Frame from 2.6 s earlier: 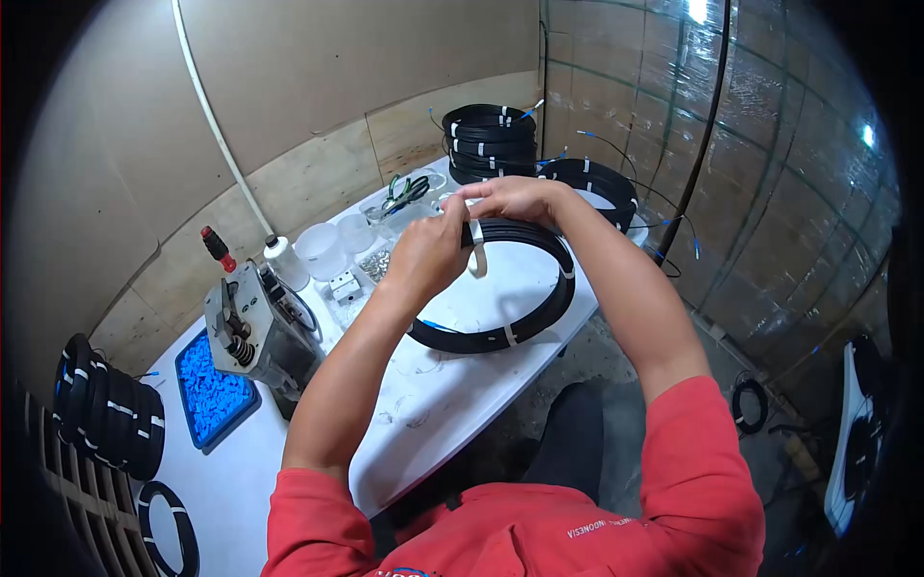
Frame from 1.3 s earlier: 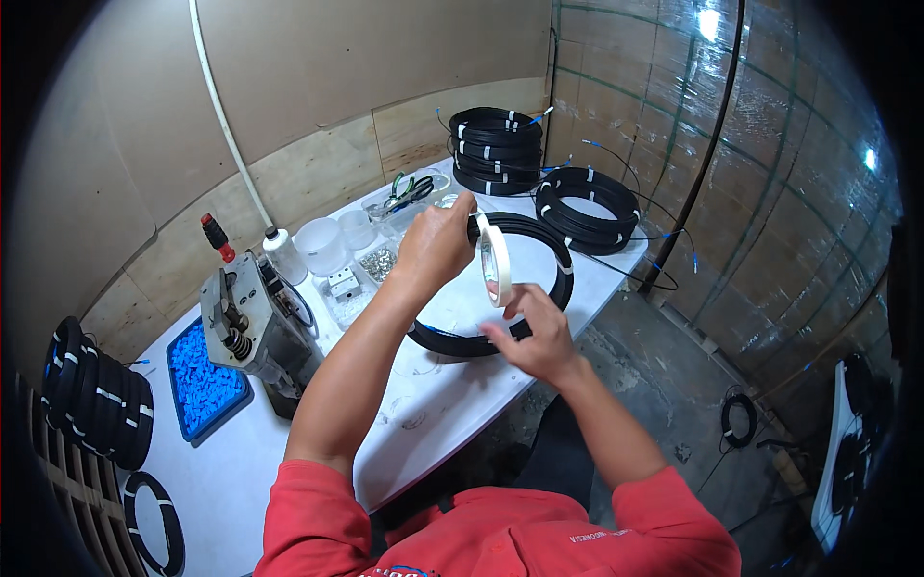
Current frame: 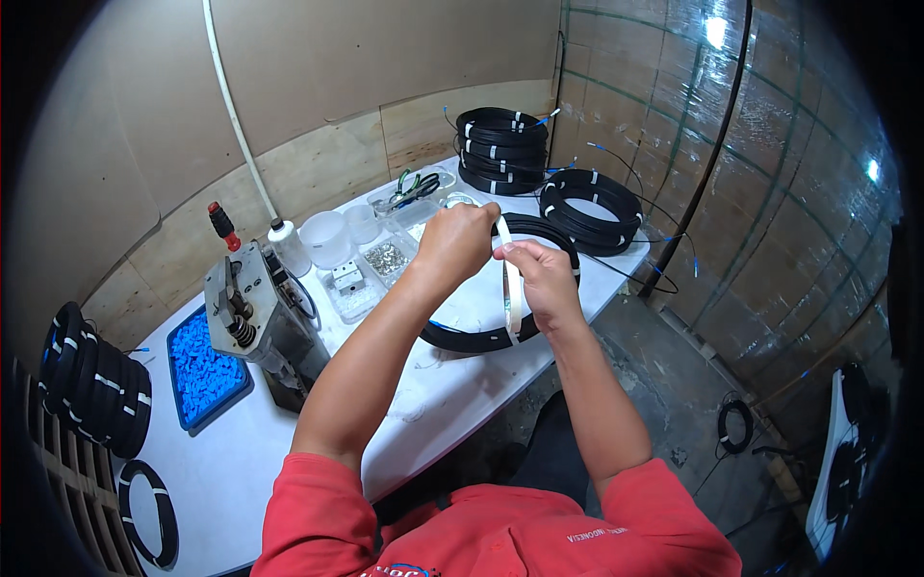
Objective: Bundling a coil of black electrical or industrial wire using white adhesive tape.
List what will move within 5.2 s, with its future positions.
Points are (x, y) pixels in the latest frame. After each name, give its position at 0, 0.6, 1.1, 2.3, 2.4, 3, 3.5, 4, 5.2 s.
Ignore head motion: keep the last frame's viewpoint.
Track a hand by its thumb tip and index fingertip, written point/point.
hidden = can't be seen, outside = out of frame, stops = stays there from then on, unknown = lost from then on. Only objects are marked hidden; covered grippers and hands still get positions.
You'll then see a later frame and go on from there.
roll of white adhesive tape: (513, 296) (509, 292) (502, 296) (488, 268) (487, 268) (481, 269) (492, 264) (520, 174) (468, 204)
left hand: (487, 235)/(484, 224) (491, 234)/(484, 224) (482, 232)/(469, 221) (488, 246)/(471, 229) (486, 246)/(470, 228) (477, 247)/(467, 223) (487, 244)/(468, 221) (473, 254)/(454, 231) (447, 308)/(466, 274)
right hand: (505, 249)/(495, 254) (504, 233)/(508, 255) (505, 267)/(513, 270) (491, 270)/(502, 200) (486, 275)/(502, 200) (479, 258)/(498, 218) (491, 273)/(496, 266) (530, 210)/(531, 197) (485, 213)/(481, 215)

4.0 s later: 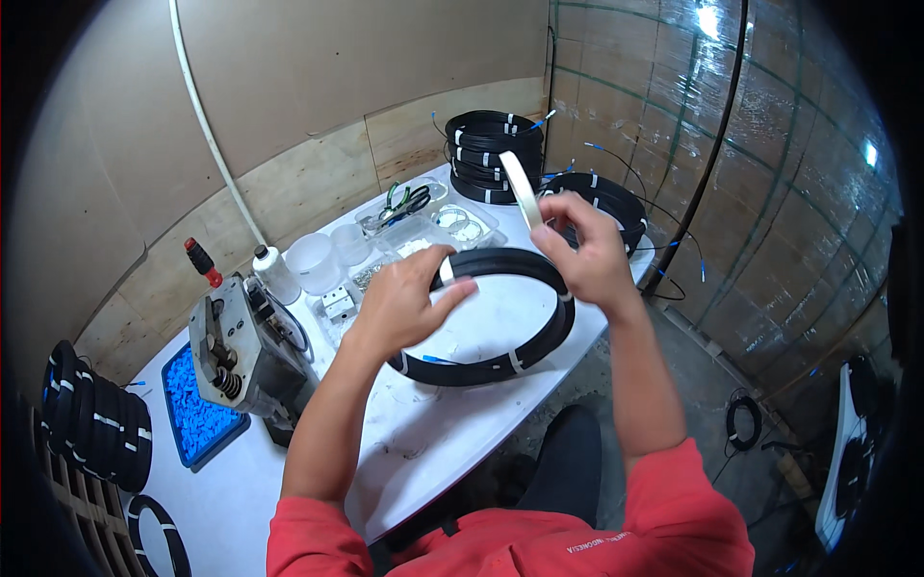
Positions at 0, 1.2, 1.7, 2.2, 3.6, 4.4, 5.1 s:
black cable coil with white tape bands: (479, 316) (510, 331) (491, 306) (495, 309) (472, 299) (456, 305) (456, 304)
roll of white adhesive tape: (521, 193) (466, 217) stops
left hand: (472, 286)/(451, 259) (446, 347)/(464, 310) (466, 278)/(457, 250) (427, 296)/(420, 277) (405, 309)/(375, 273) (413, 299)/(397, 292) (413, 299)/(398, 299)
right hand: (534, 236)/(534, 220) (484, 230)/(480, 231) (503, 257)/(489, 232) (516, 256)/(499, 234) (502, 257)/(506, 244) (513, 267)/(515, 269) (510, 268)/(514, 268)

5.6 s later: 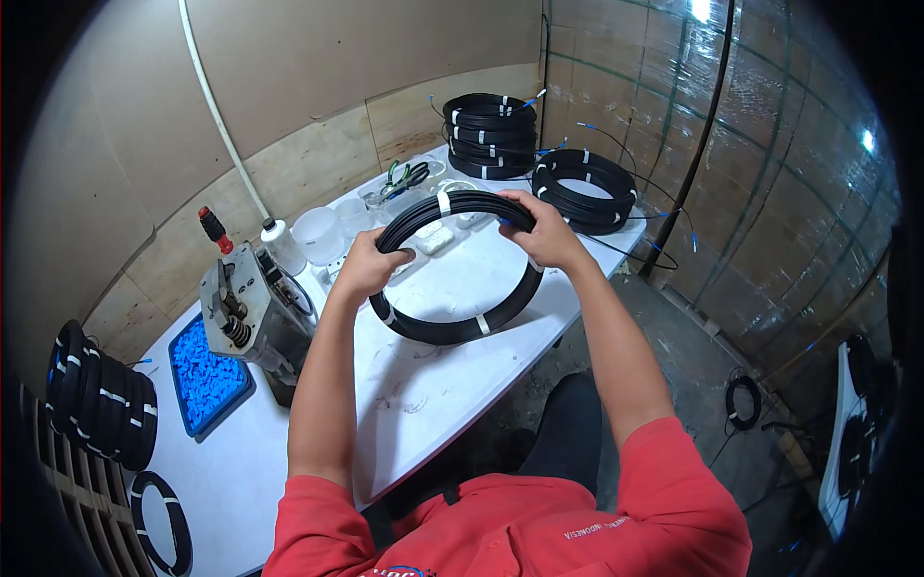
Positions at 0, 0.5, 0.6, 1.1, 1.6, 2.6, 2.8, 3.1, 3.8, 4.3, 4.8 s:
left hand: (412, 257)/(404, 255) (415, 252)/(404, 253) (416, 252)/(406, 253) (421, 252)/(410, 251) (421, 253)/(409, 253) (422, 255)/(409, 251) (422, 254)/(410, 250) (422, 255)/(410, 251) (418, 252)/(410, 249) (419, 248)/(408, 239) (441, 217)/(444, 198)
right hand: (508, 230)/(501, 199) (512, 227)/(507, 212) (508, 231)/(509, 214) (515, 236)/(519, 239) (516, 234)/(520, 239) (521, 235)/(523, 237) (523, 234)/(528, 237) (521, 236)/(525, 240) (506, 232)/(519, 221) stops

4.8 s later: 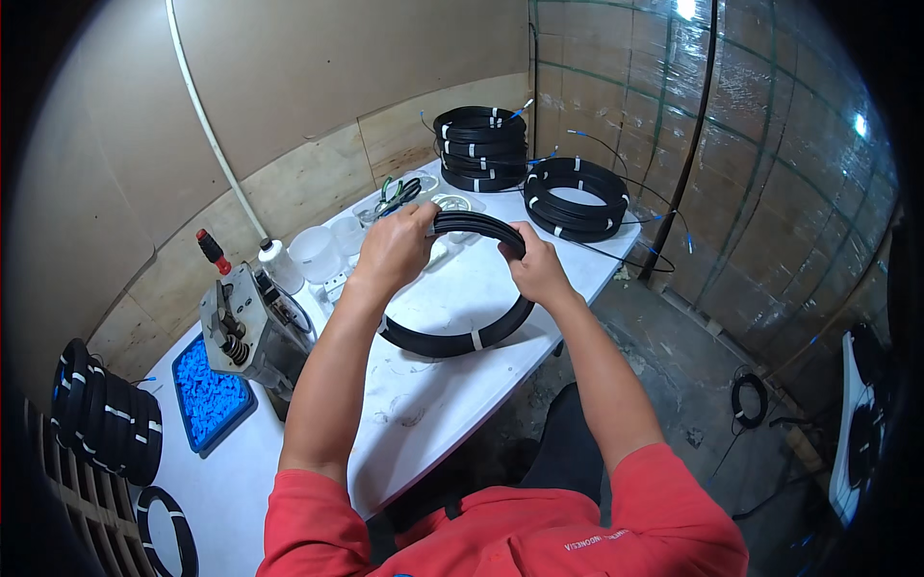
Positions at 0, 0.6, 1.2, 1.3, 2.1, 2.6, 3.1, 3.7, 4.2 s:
left hand: (429, 233)/(431, 214) (412, 254)/(391, 226) (412, 257)/(400, 251) (410, 257)/(401, 253) (405, 267)/(399, 259) (406, 268)/(391, 269) (418, 262)/(404, 252) (409, 259)/(396, 255) (407, 274)/(384, 238)

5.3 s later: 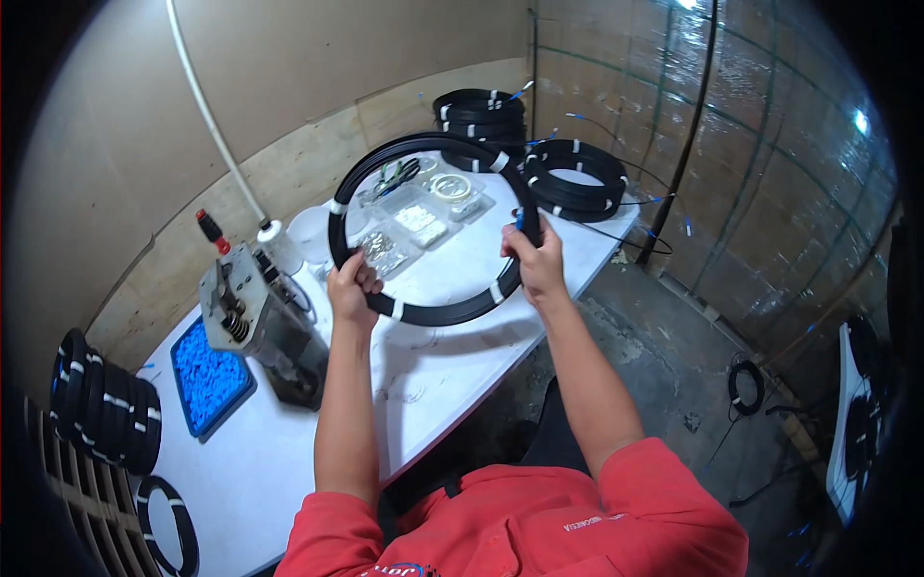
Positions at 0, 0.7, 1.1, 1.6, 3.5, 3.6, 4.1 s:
black cable coil with white tape bands: (435, 228) (443, 213) (450, 206) (471, 176) (464, 166) (459, 168) (462, 178)
left hand: (359, 252)/(360, 257) (358, 226)/(354, 231) (367, 213)/(361, 217) (428, 258)/(412, 242) (407, 260)/(388, 230) (419, 267)/(396, 238) (403, 246)/(392, 234)
right hand: (504, 227)/(513, 226) (517, 222)/(522, 218) (523, 217)/(535, 222) (520, 230)/(534, 234) (561, 180)/(554, 183) (558, 182)/(552, 186) (557, 196)/(550, 206)

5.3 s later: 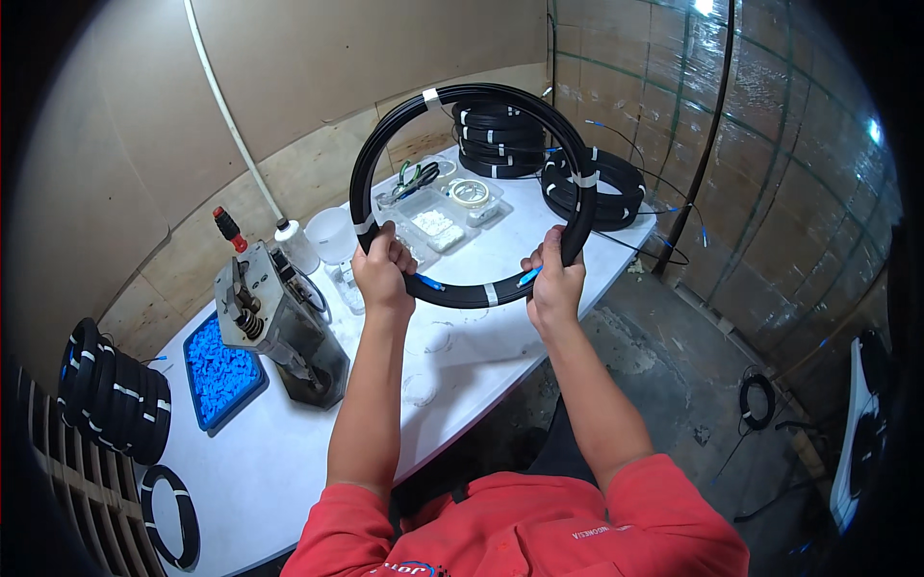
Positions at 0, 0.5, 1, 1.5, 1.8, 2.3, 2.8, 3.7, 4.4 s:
black cable coil with white tape bands: (474, 196) (472, 195) (472, 198) (468, 197) (469, 205) (483, 233) (490, 217) (493, 227) (495, 227)
left hand: (390, 225)/(388, 235) (384, 222)/(385, 227) (382, 226)/(388, 226) (376, 227)/(382, 228) (370, 218)/(367, 234) (404, 209)/(402, 221) (411, 223)/(408, 215) (414, 219)/(413, 231) (413, 214)/(406, 203)
right hand: (552, 230)/(550, 232) (537, 242)/(550, 234) (539, 247)/(547, 237) (538, 248)/(545, 238) (605, 227)/(579, 200) (566, 209)/(559, 201) (588, 205)/(577, 203) (588, 218)/(578, 212) (581, 235)/(585, 235)

